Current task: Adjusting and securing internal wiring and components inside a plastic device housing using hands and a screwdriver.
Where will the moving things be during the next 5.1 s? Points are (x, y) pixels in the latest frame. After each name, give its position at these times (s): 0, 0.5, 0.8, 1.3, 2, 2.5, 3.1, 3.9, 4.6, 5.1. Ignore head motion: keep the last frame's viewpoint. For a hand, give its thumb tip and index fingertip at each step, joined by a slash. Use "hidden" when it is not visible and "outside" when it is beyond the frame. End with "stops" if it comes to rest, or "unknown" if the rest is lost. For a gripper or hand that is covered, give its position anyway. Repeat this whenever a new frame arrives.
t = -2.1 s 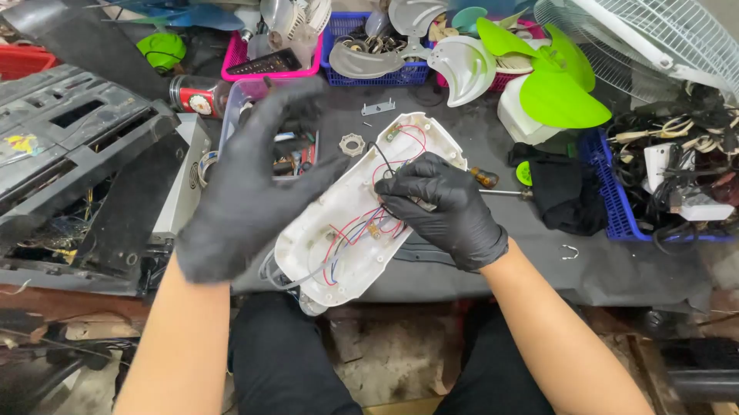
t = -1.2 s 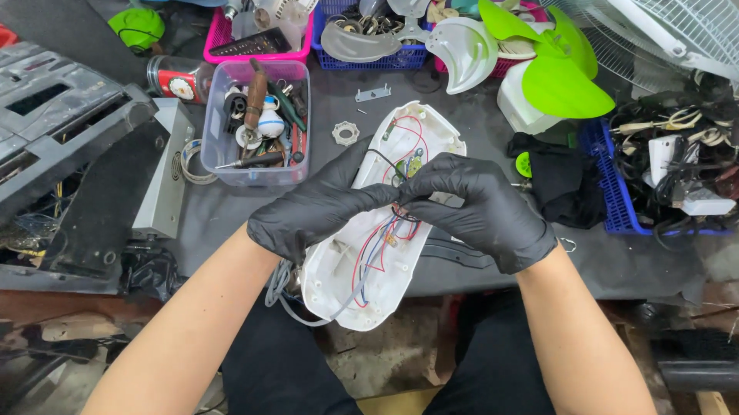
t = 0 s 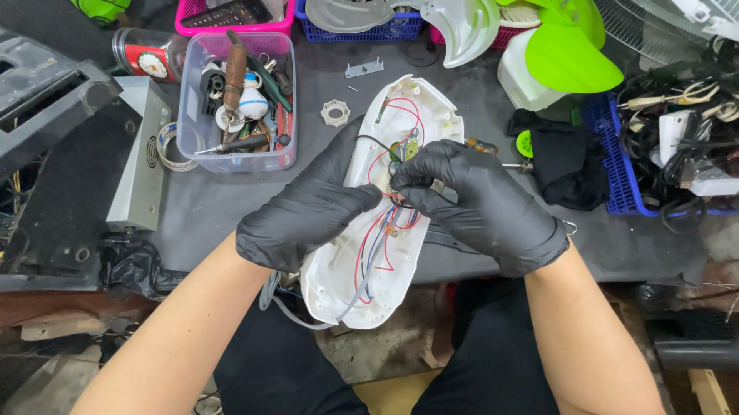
white plastic housing with wiring: (382, 204) (386, 204) (379, 199) (369, 199) (360, 204) (358, 195) (356, 186) (337, 185) (348, 194) (354, 192)
stubby amber and black screwdriver: (480, 146) (480, 146) (480, 146) (480, 146) (480, 146) (480, 146) (480, 146) (480, 146) (495, 88) (429, 173)
left hand: (393, 182)/(385, 106) (401, 184)/(385, 109) (409, 169)/(386, 98) (389, 167)/(373, 101) (347, 191)/(343, 172) (354, 176)/(366, 168) (349, 165)/(365, 151) (332, 164)/(340, 157) (339, 183)/(350, 171) (340, 183)/(354, 171)
right hand: (404, 189)/(398, 187) (401, 190)/(398, 183) (391, 179)/(390, 174) (382, 176)/(382, 167) (363, 189)/(364, 179) (366, 183)/(377, 175) (361, 167)/(372, 162) (494, 118)/(496, 107) (499, 95)/(498, 80) (420, 189)/(446, 158)

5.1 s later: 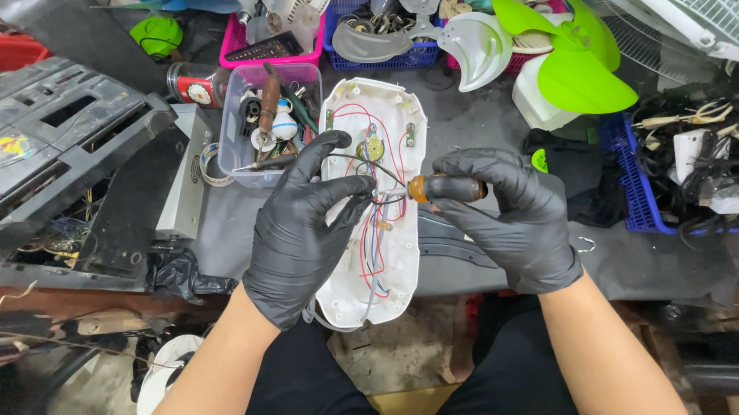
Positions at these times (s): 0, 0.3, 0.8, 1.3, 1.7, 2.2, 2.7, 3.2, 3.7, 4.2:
white plastic housing with wiring: (372, 204) (372, 203) (370, 204) (371, 209) (368, 206) (368, 207) (370, 208) (370, 209) (361, 208) (352, 197)
stubby amber and black screwdriver: (436, 188) (433, 187) (422, 198) (400, 205) (392, 202) (404, 203) (410, 199) (412, 199) (494, 126) (495, 146)
left hand: (359, 197)/(371, 186) (361, 195)/(373, 186) (359, 198)/(371, 189) (352, 209)/(362, 191) (349, 207)/(360, 200) (359, 203)/(359, 195) (364, 201)/(365, 190) (359, 201)/(365, 193) (352, 200)/(359, 192) (341, 191)/(342, 183)
right hand: (429, 202)/(451, 176) (427, 197)/(447, 174) (421, 215)/(437, 182) (410, 217)/(426, 192) (404, 218)/(422, 199) (410, 219)/(420, 201) (412, 220)/(428, 188) (409, 208)/(421, 185) (492, 131)/(509, 119) (487, 146)/(499, 149)

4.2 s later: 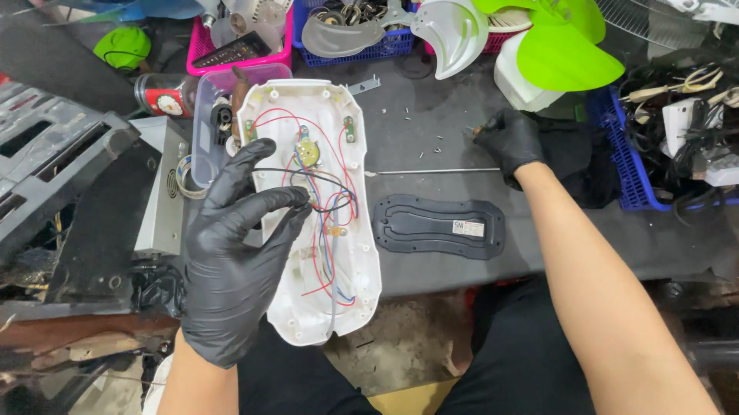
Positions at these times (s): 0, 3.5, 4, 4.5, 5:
white plastic housing with wiring: (314, 210) (313, 160) (304, 173) (303, 185) (304, 187)
stubby amber and black screwdriver: (479, 134) hidden (449, 124) stops
left hand: (302, 203)/(301, 196) (307, 171)/(302, 156) (293, 171)/(289, 157) (285, 182)/(283, 177) (291, 181)/(282, 187)
right hand: (474, 133)/(487, 135) (461, 79)/(455, 73) (322, 163)/(312, 141) (313, 178)/(297, 176) (315, 182)/(299, 171)

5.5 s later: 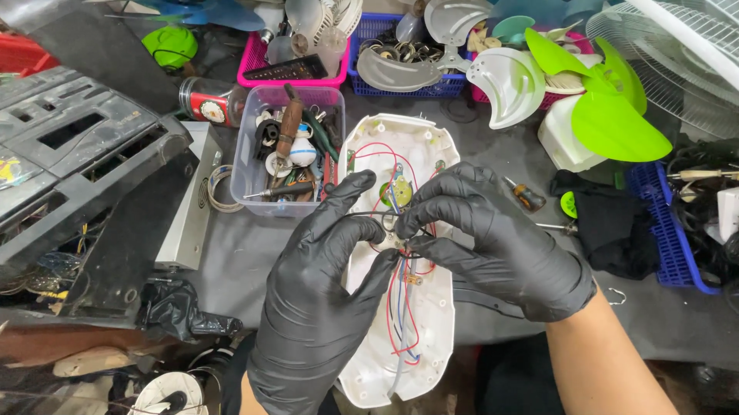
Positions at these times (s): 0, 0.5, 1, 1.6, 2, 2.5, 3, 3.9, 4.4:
white plastic housing with wiring: (397, 257) (408, 256) (409, 256) (405, 257) (400, 255) (385, 254) (387, 251) (376, 254) (373, 257)
left hand: (385, 247)/(382, 237) (392, 249)/(393, 233) (398, 250)/(396, 224) (394, 247)/(396, 221) (385, 242)/(398, 228) (366, 254)/(384, 232) (375, 246)/(385, 225) (369, 245)/(374, 231) (364, 253)/(370, 234)
right hand: (409, 244)/(402, 231) (421, 253)/(414, 235) (410, 241)/(418, 234) (412, 253)/(411, 232) (408, 248)/(412, 236) (391, 253)/(398, 240) (395, 241)/(398, 231) (413, 227)/(408, 225) (405, 239)/(394, 232)

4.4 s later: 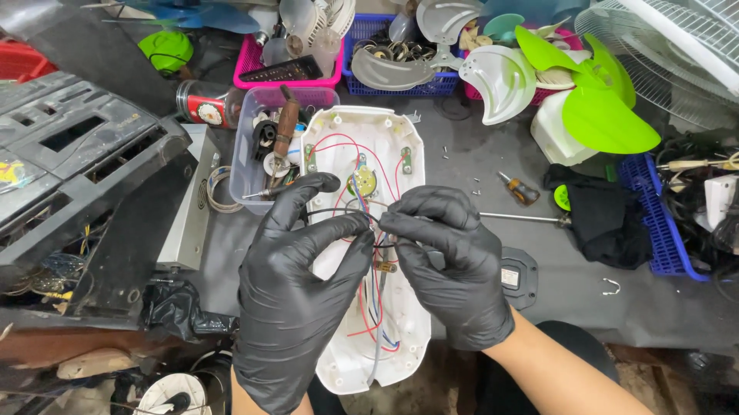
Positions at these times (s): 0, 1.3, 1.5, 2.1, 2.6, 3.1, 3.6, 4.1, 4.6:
white plastic housing with wiring: (369, 246) (389, 248) (394, 250) (397, 250) (396, 248) (397, 248) (389, 254) (388, 254) (397, 255)
left hand: (361, 242)/(366, 224) (376, 247)/(381, 228) (380, 249)/(386, 230) (388, 241)/(391, 216) (386, 248)/(390, 225) (384, 245)/(396, 220) (384, 249)/(389, 233) (379, 255)/(385, 236) (385, 251)/(390, 232)
right hand: (400, 228)/(390, 221) (396, 241)/(399, 225) (403, 241)/(405, 235) (406, 240)/(405, 227) (398, 248)/(395, 227) (404, 238)/(405, 233) (402, 241)/(402, 240) (398, 250)/(398, 237) (410, 256)/(407, 237)

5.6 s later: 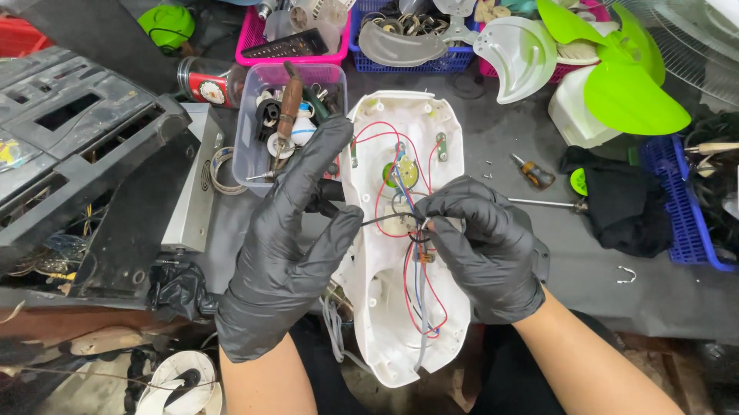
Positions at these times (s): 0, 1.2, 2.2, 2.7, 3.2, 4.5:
left hand: (356, 212)/(340, 137) (374, 219)/(342, 138) (375, 217)/(347, 137) (373, 219)/(360, 140) (387, 233)/(406, 220) (396, 229)/(402, 210)
right hand: (431, 219)/(438, 219) (417, 235)/(422, 217) (414, 238)/(423, 222) (419, 234)/(428, 219) (413, 249)/(420, 228) (409, 231)/(426, 216)

